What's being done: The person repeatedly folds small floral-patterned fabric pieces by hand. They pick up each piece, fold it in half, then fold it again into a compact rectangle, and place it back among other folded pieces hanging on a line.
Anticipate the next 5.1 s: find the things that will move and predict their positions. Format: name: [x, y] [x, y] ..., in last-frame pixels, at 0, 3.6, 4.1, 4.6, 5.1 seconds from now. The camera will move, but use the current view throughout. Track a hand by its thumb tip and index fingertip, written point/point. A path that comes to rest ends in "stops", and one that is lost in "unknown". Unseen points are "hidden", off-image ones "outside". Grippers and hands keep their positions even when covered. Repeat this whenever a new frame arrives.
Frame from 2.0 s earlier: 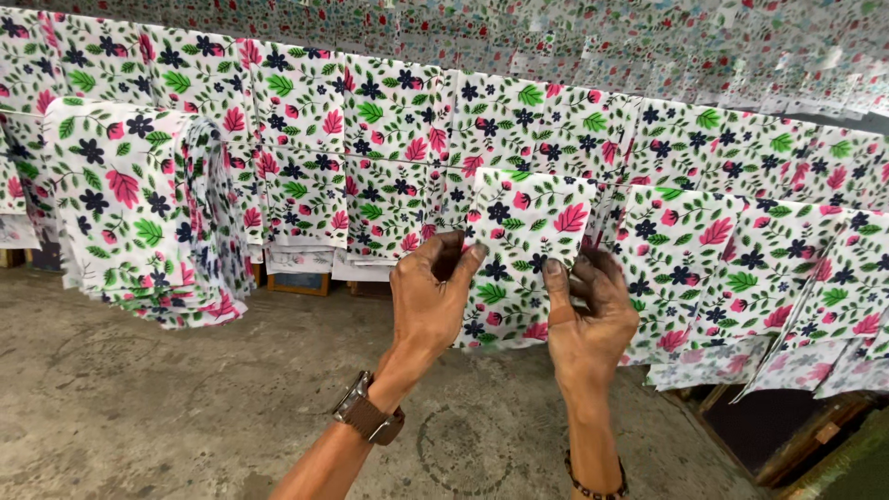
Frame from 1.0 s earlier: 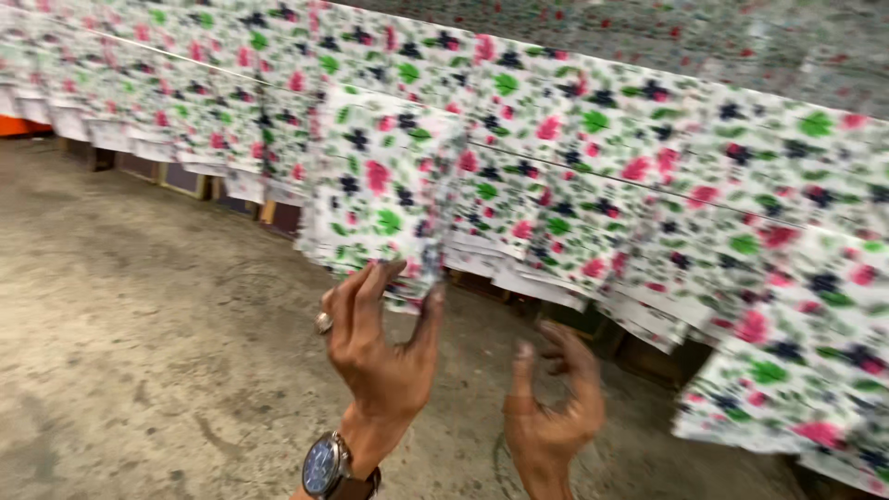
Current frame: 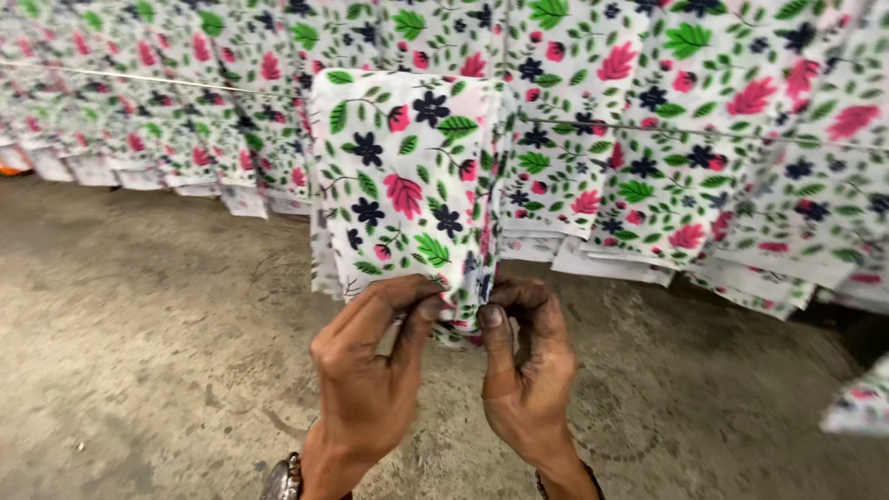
thick stack of floral fabric pieces: [407, 197] [375, 201] [358, 196] [269, 264] [382, 197]
floral fabric piece: [406, 187] [386, 197] [364, 192] [362, 173] [595, 153]
right hand: [497, 310]/[493, 303] [455, 314]/[471, 286] [442, 328]/[442, 311] [411, 84]/[410, 130] [698, 54]/[713, 63]

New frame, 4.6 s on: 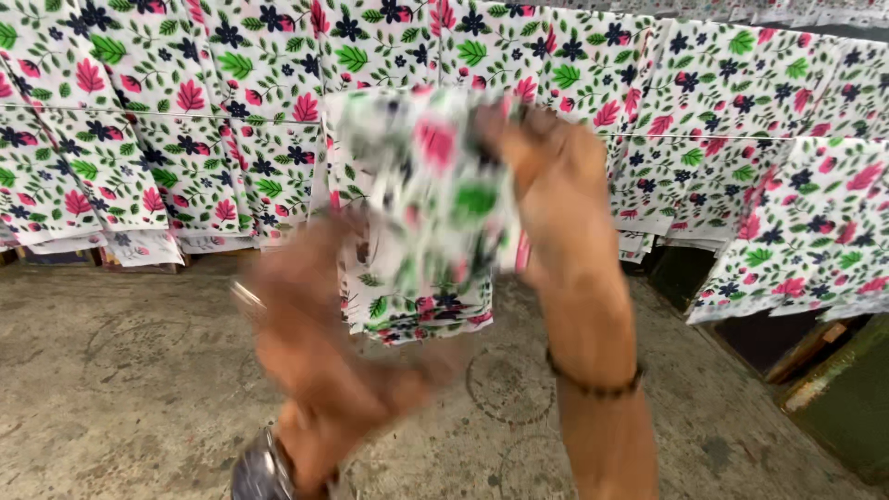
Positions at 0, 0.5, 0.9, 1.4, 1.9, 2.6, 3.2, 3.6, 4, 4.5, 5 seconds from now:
thick stack of floral fabric pieces: [410, 264] [417, 208] [421, 217] [421, 217] [421, 217] [409, 219] [408, 215] [422, 215] [407, 224] [415, 218] [427, 238]
floral fabric piece: [431, 187] [578, 158] [613, 252] [616, 219] [709, 227] stops
floral fabric piece: hidden [421, 209] [421, 209] [421, 209] [421, 209] [414, 214] [416, 210] [426, 210] [419, 213] [432, 213] [478, 106]
left hand: [451, 323]/[359, 218] [380, 172]/[273, 128] [532, 291]/[491, 249] [542, 347]/[512, 306] [464, 338]/[435, 312] [446, 330]/[444, 311] [453, 332]/[455, 300] [424, 336]/[421, 313] [407, 325]/[415, 313] [459, 343]/[446, 318] [379, 204]/[285, 151]
right hand: [473, 118]/[459, 151] [639, 97]/[637, 100] [667, 232]/[674, 213] [654, 207]/[669, 240] [503, 312]/[510, 277] [484, 319]/[477, 311] [484, 322]/[482, 311] [524, 317]/[517, 303] [441, 279]/[459, 273] [509, 268]/[517, 267] [544, 56]/[522, 57]

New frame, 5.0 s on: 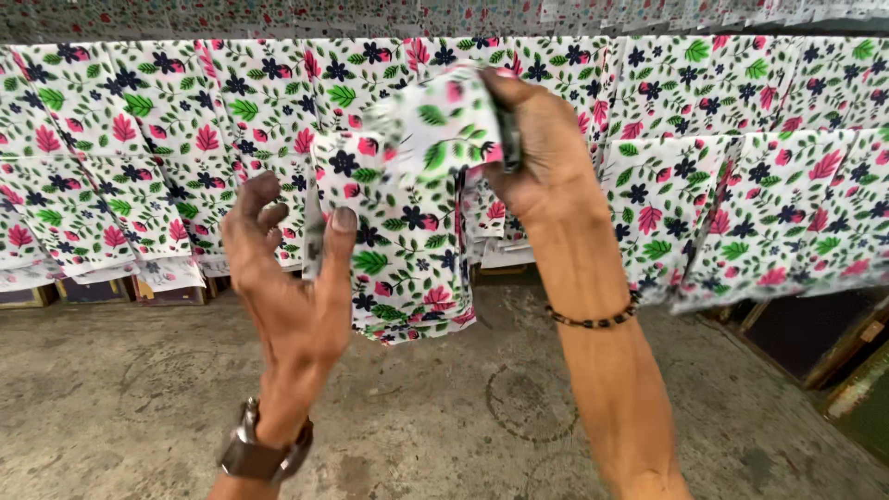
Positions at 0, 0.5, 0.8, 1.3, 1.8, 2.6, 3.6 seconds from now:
thick stack of floral fabric pieces: [396, 243] [389, 228] [389, 228] [389, 228] [384, 229] [384, 225] [151, 247]
floral fabric piece: [433, 128] [548, 236] [544, 227] [541, 218] [541, 218] [541, 218] hidden
floral fabric piece: [399, 239] [399, 239] [399, 239] [399, 239] [389, 219] [396, 217] [331, 168]
left hand: [345, 214]/[270, 177] [519, 271]/[472, 218] [548, 278]/[492, 222] [442, 310]/[414, 284] [430, 308]/[430, 295] [430, 327]/[402, 303] [78, 192]/[67, 188]
right hand: [482, 83]/[465, 85] [580, 214]/[600, 208] [559, 245]/[564, 257] [477, 294]/[481, 274] [461, 300]/[458, 289] [423, 199]/[442, 235] [352, 101]/[350, 106]

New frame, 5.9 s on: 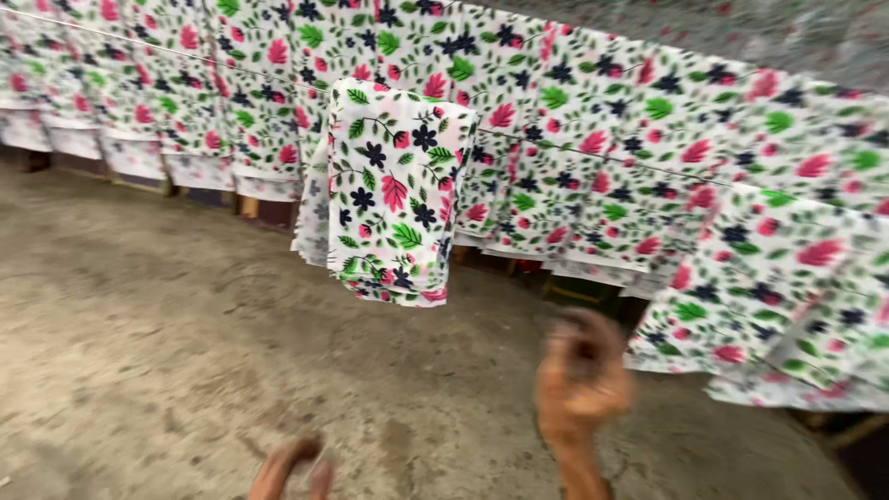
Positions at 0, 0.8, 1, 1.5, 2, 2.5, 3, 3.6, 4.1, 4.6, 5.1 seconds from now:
thick stack of floral fabric pieces: [392, 192] [379, 191] [380, 190] [376, 183] [378, 185] [352, 166] [366, 189] stops
floral fabric piece: [396, 183] [382, 182] [384, 181] [379, 179] [379, 180] [367, 183] [501, 82] [540, 235] [565, 251] [603, 247] [603, 247]
left hand: [325, 457]/[320, 444] [395, 282]/[397, 263] [376, 282]/[383, 262] [357, 277]/[370, 275] [350, 273]/[362, 272] [359, 322]/[339, 255] [309, 147]/[277, 112] [413, 306]/[395, 257] [354, 350]/[350, 329] [367, 332]/[355, 300] [394, 292]/[395, 274]
right hand: [571, 327]/[569, 317] [429, 290]/[427, 278] [432, 290]/[435, 279] [378, 300]/[393, 287] [423, 291]/[433, 277] [392, 181]/[382, 184] [555, 31]/[540, 45] [566, 277]/[562, 282] [589, 273]/[593, 274] [446, 312]/[465, 289] [417, 303]/[418, 295]

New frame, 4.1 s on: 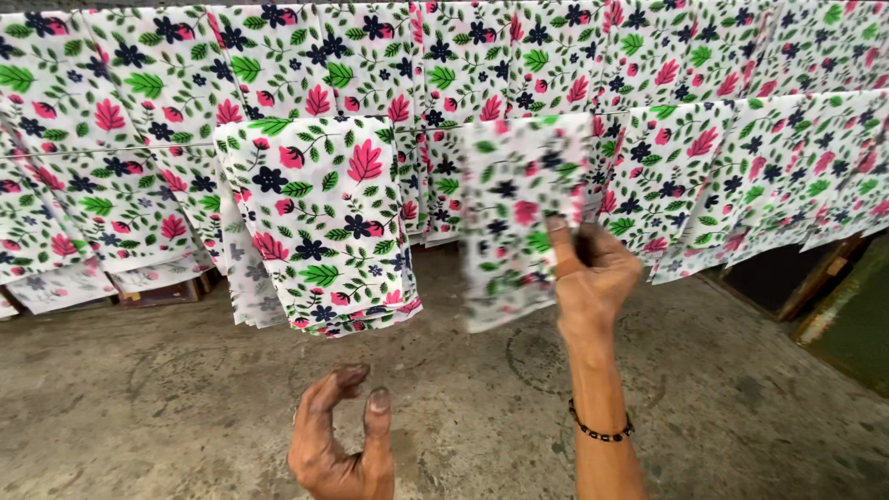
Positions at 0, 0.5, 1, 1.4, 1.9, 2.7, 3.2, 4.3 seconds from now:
thick stack of floral fabric pieces: [322, 225] [322, 225] [321, 225] [325, 225] [342, 242] [150, 237] [104, 253] [104, 253]
floral fabric piece: [525, 215] [570, 202] stops
floral fabric piece: [325, 218] [325, 218] [324, 218] [329, 227] [368, 138] [408, 219] [441, 230] [445, 211]
floral fabric piece: hidden hidden hidden hidden hidden [349, 258] [377, 225] [334, 234]
floral fabric piece: hidden hidden hidden hidden hidden [152, 233] [111, 248] [111, 248]
left hand: [374, 392]/[358, 374] [381, 370]/[353, 343] [390, 319]/[382, 300] [381, 338]/[371, 319] [279, 213]/[243, 195] [81, 203]/[68, 218] [337, 250]/[323, 217] [327, 216]/[310, 247]
right hand: [550, 226]/[553, 226] [444, 315]/[450, 286] [416, 319]/[410, 310] [382, 285]/[389, 265] [414, 70]/[412, 63] [438, 219]/[452, 253] [487, 199]/[497, 186] [439, 203]/[481, 185]

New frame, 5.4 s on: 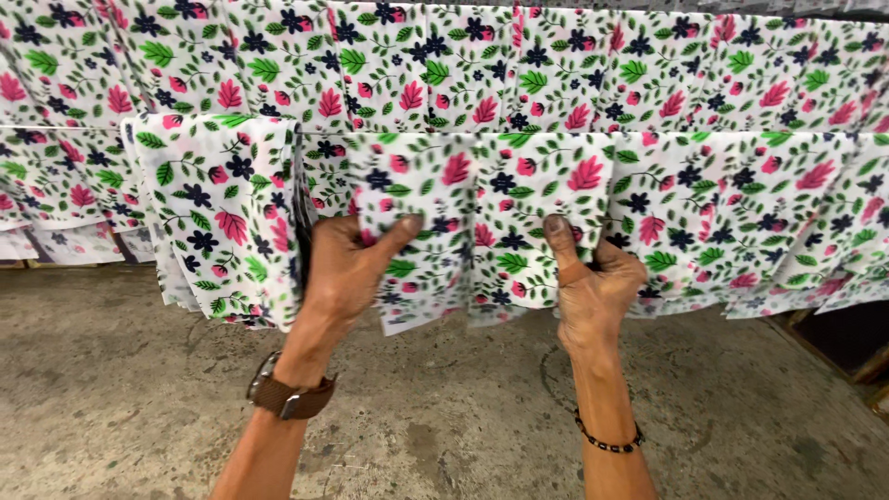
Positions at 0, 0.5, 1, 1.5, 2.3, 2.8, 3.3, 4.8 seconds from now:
thick stack of floral fabric pieces: [222, 219] [222, 219] [172, 219] [144, 223] [148, 210] [176, 181] [139, 187] outside
floral fabric piece: [226, 215] [226, 215] [181, 217] [151, 215] [156, 206] [185, 181] [155, 198] [172, 120]
left hand: [417, 232]/[378, 276] [409, 322]/[406, 317] [293, 319]/[267, 290] [235, 317]/[252, 293] [244, 328]/[242, 292] [244, 301]/[254, 287] [282, 378]/[301, 348] outside
right hand: [547, 225]/[556, 254] [546, 303]/[568, 289] [308, 314]/[316, 281] [314, 312]/[317, 310] [310, 321]/[322, 304] [332, 317]/[345, 306] [233, 257]/[238, 250] [199, 57]/[222, 42]

